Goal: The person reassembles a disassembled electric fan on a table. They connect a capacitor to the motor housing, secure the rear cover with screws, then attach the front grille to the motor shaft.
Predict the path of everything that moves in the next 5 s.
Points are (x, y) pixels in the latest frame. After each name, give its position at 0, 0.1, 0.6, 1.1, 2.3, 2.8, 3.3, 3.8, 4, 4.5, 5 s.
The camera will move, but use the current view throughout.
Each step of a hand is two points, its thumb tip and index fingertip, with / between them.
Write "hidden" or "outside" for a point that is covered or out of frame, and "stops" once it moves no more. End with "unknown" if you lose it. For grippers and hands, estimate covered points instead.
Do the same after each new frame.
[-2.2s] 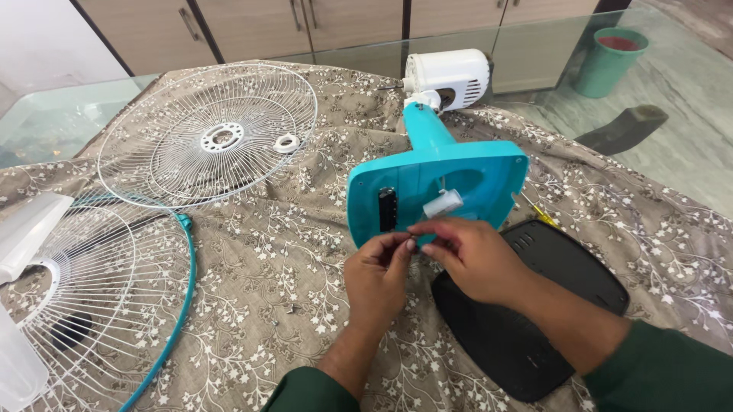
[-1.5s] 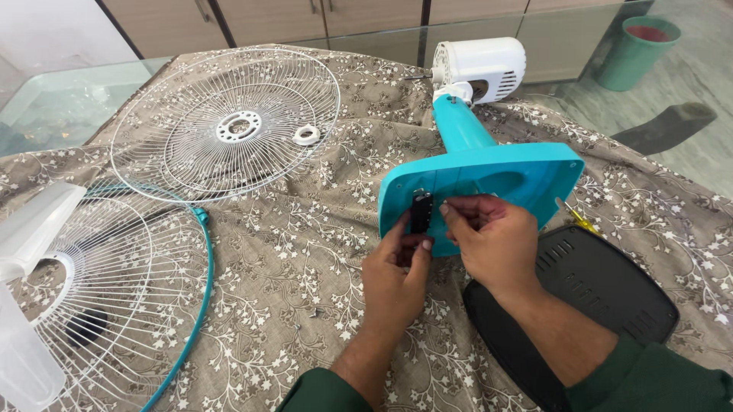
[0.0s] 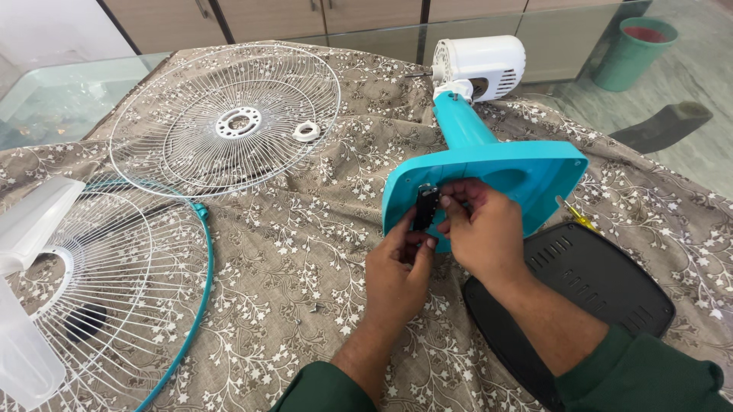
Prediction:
left hand: (430, 243)/(415, 209) (430, 243)/(415, 209) (432, 243)/(417, 209) (429, 243)/(417, 208) (426, 242)/(414, 210) (427, 242)/(414, 210) (427, 242)/(414, 210) (426, 242)/(411, 210) (426, 242)/(410, 210) (425, 248)/(407, 218) (490, 304)/(480, 267)
right hand: (443, 199)/(442, 195) (443, 199)/(442, 196) (445, 200)/(448, 198) (444, 201)/(449, 200) (443, 199)/(443, 195) (444, 201)/(442, 199) (441, 201)/(440, 198) (439, 205)/(440, 196) (442, 222)/(442, 199) (455, 255)/(459, 222) (533, 278)/(543, 251)

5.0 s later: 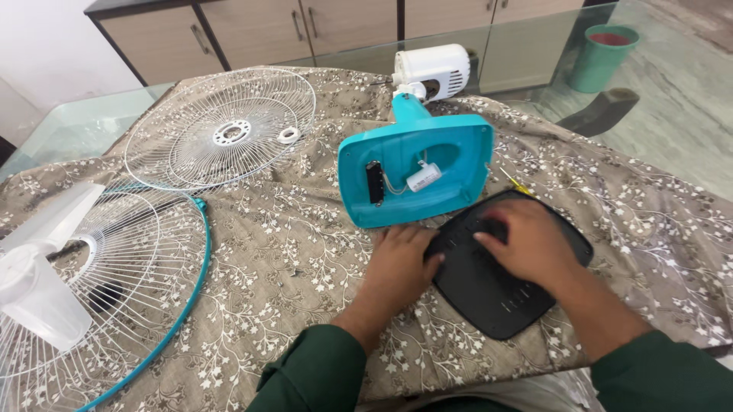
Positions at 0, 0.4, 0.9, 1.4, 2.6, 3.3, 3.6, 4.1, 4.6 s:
black base cover plate: (507, 264) (520, 257) (504, 251) (435, 221) (428, 180) (430, 172) stops
left hand: (441, 259)/(432, 230) (470, 310)/(438, 262) (434, 283)/(410, 245) (373, 236)/(352, 226) (375, 188)/(341, 178) (386, 177)/(365, 165) (386, 175)/(368, 163) (374, 176)/(358, 156) (378, 166)/(355, 144)
right hand: (479, 238)/(486, 215) (543, 238)/(570, 209) (549, 228)/(547, 219) (517, 223)/(505, 196) (492, 171)/(507, 163) (496, 150)/(482, 139) (500, 152)/(484, 141) (476, 159)/(481, 142) (481, 151)/(483, 133)

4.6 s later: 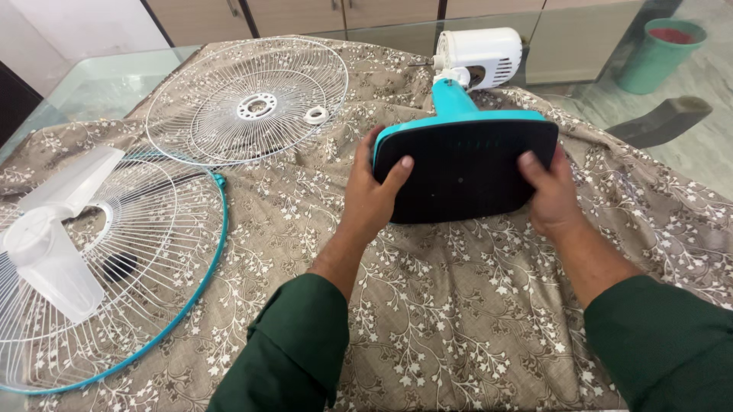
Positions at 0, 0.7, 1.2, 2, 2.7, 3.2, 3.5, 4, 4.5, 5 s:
teal fan stand with white motor: (457, 108) (457, 108) (457, 111) (457, 111) (457, 111) (455, 96) (461, 71) (466, 55) (452, 76) (461, 67)
black base cover plate: (464, 172) (457, 172) (466, 183) (460, 234) (456, 180) (456, 165) (460, 144) (456, 134) (453, 152) (452, 146)
left hand: (406, 159)/(383, 131) (406, 136)/(397, 123) (407, 184)/(364, 145) (379, 229)/(388, 236) (386, 187)/(364, 186) (382, 164)/(380, 158) (385, 137)/(383, 144) (382, 125)/(380, 141) (408, 192)/(383, 161) (397, 183)/(389, 180)
right hand: (523, 152)/(526, 132) (536, 115)/(517, 115) (538, 138)/(546, 135) (527, 225)/(549, 198) (503, 183)/(543, 171) (512, 163)/(527, 145) (525, 128)/(532, 110) (533, 111)/(520, 110) (528, 125)/(518, 124) (498, 167)/(472, 169)

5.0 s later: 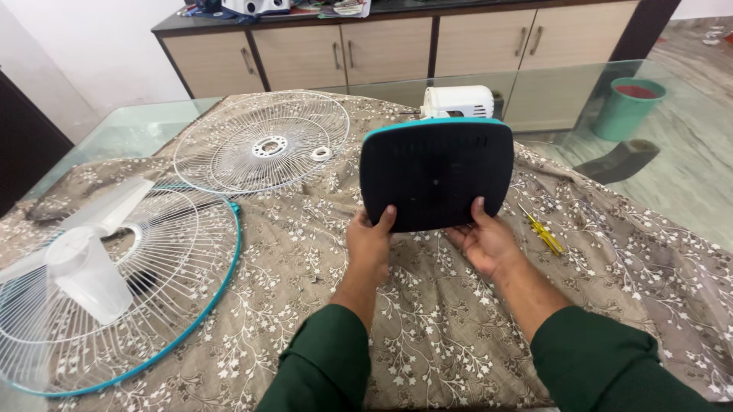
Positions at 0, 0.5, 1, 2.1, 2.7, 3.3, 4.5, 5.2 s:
teal fan stand with white motor: (442, 116) (437, 123) (435, 142) stops
black base cover plate: (436, 177) (433, 184) (434, 201) stops
small metal screw: hidden hidden hidden hidden hidden hidden (302, 294) (346, 262)
left hand: (392, 209)/(384, 208) (396, 224)/(392, 217) (374, 208)/(369, 203) (370, 188)/(378, 182) (361, 298)/(346, 258) (326, 344)/(302, 301) (289, 299)/(289, 290) (319, 287)/(318, 285)
right hand: (477, 196)/(457, 199) (471, 205)/(463, 203) (486, 190)/(487, 186) (508, 172)/(489, 171) (389, 266)/(400, 238) (332, 335)/(311, 292) (316, 302)/(311, 292) (351, 265)/(355, 258)

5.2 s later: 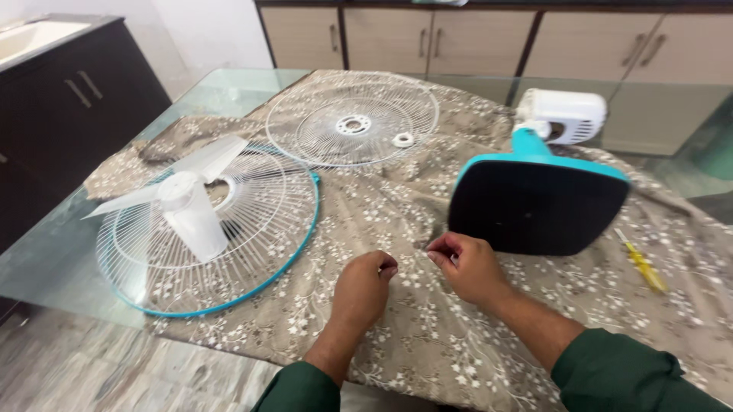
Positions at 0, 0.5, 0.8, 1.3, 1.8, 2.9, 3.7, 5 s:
small metal screw: (428, 252) (526, 249) (565, 235) (618, 184) (623, 175) (621, 177) (624, 184) (624, 184)
left hand: (395, 270)/(392, 268) (490, 261)/(488, 255) (493, 237)/(492, 233) (472, 192)/(468, 191) (481, 186)/(473, 184) (511, 218)/(505, 217) (374, 248)/(370, 238) (579, 221)/(591, 175)
right hand: (429, 255)/(433, 249) (528, 250)/(523, 244) (567, 237)/(566, 232) (608, 192)/(609, 185) (609, 183)/(613, 176) (611, 190)/(618, 182) (447, 271)/(453, 266) (640, 282)/(652, 274)

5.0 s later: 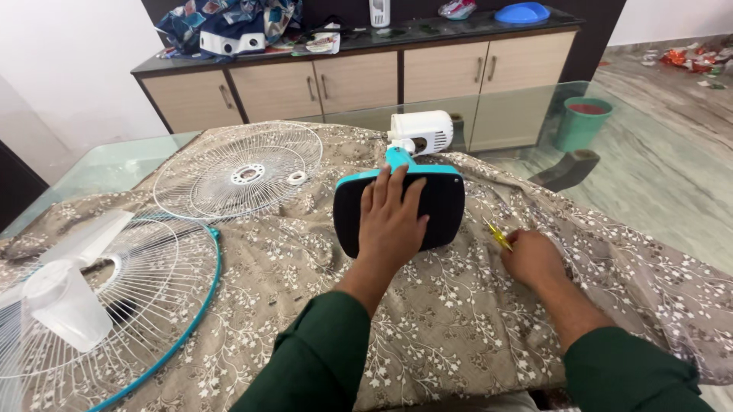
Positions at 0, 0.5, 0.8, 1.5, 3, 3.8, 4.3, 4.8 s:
yellow screwdriver: (498, 235) (492, 203) (483, 207) (480, 209) (470, 203) (465, 222) (359, 291) (335, 306)
left hand: (426, 216)/(420, 177) (459, 187)/(436, 153) (455, 184)/(434, 156) (453, 184)/(429, 159) (433, 193)/(439, 160) (424, 216)/(431, 167) (259, 290)/(262, 281) (265, 309)/(264, 304)
right hand: (502, 251)/(510, 242) (499, 223)/(495, 206) (487, 220)/(486, 204) (484, 206)/(477, 211) (480, 202)/(468, 214) (472, 207)/(458, 226) (347, 304)/(351, 288) (329, 315)/(332, 303)

